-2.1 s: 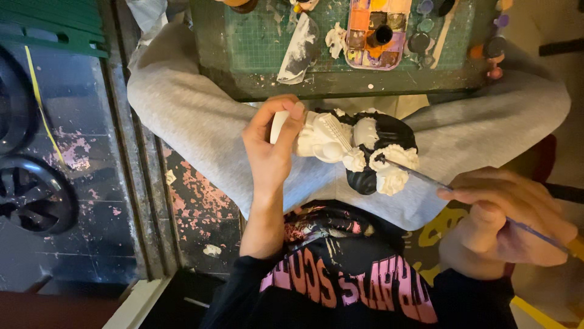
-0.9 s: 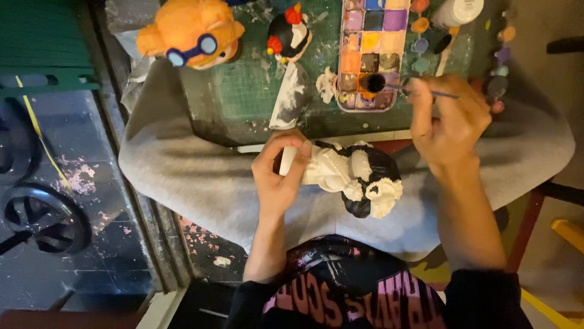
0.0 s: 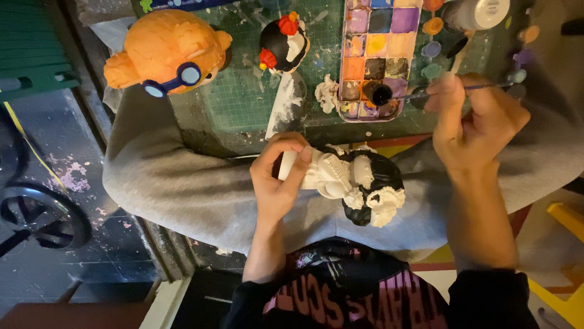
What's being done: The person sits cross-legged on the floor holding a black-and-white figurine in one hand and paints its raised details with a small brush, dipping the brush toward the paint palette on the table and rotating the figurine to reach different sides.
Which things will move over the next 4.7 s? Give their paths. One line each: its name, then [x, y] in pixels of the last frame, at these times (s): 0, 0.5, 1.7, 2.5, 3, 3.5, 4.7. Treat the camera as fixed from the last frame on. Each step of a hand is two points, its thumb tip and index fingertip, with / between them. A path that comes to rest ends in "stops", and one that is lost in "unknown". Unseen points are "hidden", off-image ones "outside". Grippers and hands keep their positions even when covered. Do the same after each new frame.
black-and-white figurine: [346, 180] [341, 175] [340, 180] [337, 177] [337, 179] [336, 179] [346, 196]
thin blue paintbrush: [447, 90] [487, 91] [453, 56] [453, 54] [455, 55] [457, 54] [468, 258]
left hand: [308, 153]/[302, 150] [297, 145]/[294, 144] [299, 148]/[297, 143] [295, 146]/[294, 141] [297, 148]/[294, 142] [294, 147]/[293, 142] [302, 160]/[299, 154]
right hand: [454, 76]/[441, 89] [556, 68]/[511, 98] [465, 49]/[442, 66] [471, 36]/[449, 65] [471, 46]/[450, 68] [479, 44]/[456, 68] [518, 302]/[484, 257]

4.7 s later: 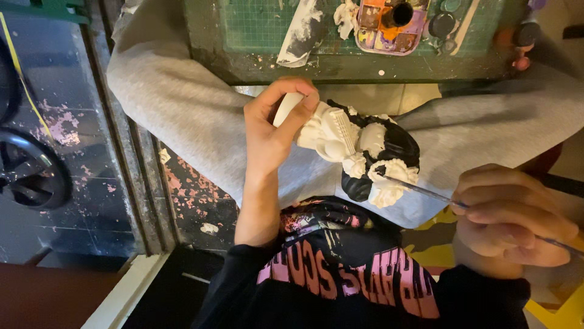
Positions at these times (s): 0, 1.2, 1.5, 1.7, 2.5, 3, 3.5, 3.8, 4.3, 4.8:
thin blue paintbrush: [476, 211] [465, 207] [466, 208] [470, 220] [464, 222] [468, 218] [466, 220] stops
right hand: [530, 249]/[492, 212] [505, 241]/[471, 206] [493, 235]/[465, 206] [489, 238]/[463, 209] [454, 211]/[454, 207] [490, 212]/[468, 206] [480, 243]/[458, 215] [481, 254]/[461, 219] [471, 238]/[454, 213] [481, 249]/[457, 218]

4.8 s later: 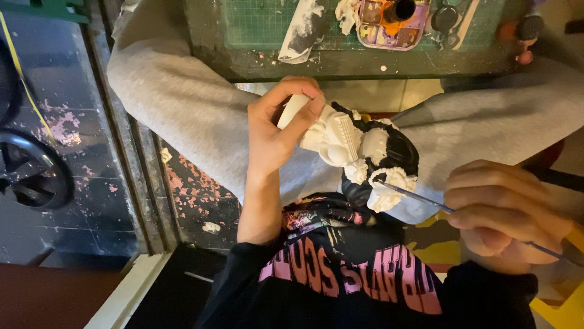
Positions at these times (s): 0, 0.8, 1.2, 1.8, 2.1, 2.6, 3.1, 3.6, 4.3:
thin blue paintbrush: [473, 219] [462, 216] [456, 219] [448, 224] [450, 227] [450, 222] [452, 220] [451, 229] [456, 193]
left hand: [318, 104]/[315, 97] [328, 107]/[329, 99] stops
right hand: [486, 244]/[461, 213] [460, 231]/[447, 207] [466, 229]/[446, 204] [435, 244]/[425, 216] [435, 238]/[434, 217] [442, 244]/[430, 213] [430, 225]/[432, 214] [424, 251]/[422, 219] [438, 197]/[427, 174]

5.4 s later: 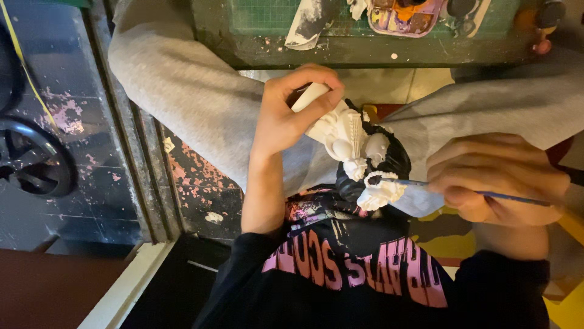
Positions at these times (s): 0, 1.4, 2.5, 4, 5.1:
black-and-white figurine: [355, 145] [355, 146] [355, 149] [356, 148] [357, 129]
thin blue paintbrush: [465, 191] [465, 199] [448, 196] [450, 152] [487, 9]
left hand: [335, 98]/[338, 89] [335, 98]/[336, 89] [335, 104]/[338, 91] [337, 102]/[337, 92] [327, 87]/[327, 76]
right hand: [438, 198]/[430, 174] [449, 211]/[439, 186] [431, 213]/[422, 189] [437, 145]/[441, 149] [519, 16]/[496, 15]

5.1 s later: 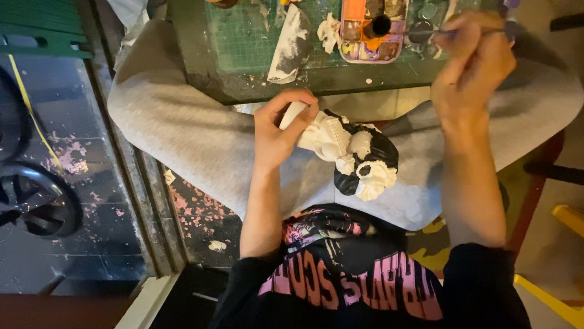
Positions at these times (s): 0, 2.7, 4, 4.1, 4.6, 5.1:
black-and-white figurine: [345, 148] [339, 150] [342, 168] stops
thin blue paintbrush: [449, 32] hidden [443, 201] [441, 200] stops
left hand: [312, 111]/[311, 102] [306, 111]/[303, 103] [315, 128]/[317, 116] stops
right hand: [478, 36]/[458, 36] outside/[480, 4] [431, 191]/[423, 197] [431, 204]/[420, 197] [428, 214]/[413, 201] [422, 219]/[407, 204]

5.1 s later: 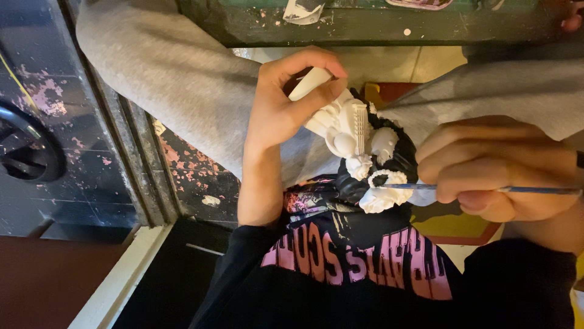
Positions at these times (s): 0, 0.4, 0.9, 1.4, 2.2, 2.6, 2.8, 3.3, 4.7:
thin blue paintbrush: [480, 188] [476, 196] [473, 205] [473, 197] [466, 200] [473, 200] [478, 209] [478, 210] [471, 215]
right hand: [459, 207]/[440, 186] [449, 215]/[430, 189] [452, 229]/[430, 193] [449, 221]/[429, 190] [445, 225]/[427, 190] [440, 228]/[424, 191] [458, 242]/[439, 203] [448, 243]/[436, 202] [428, 234]/[435, 205]

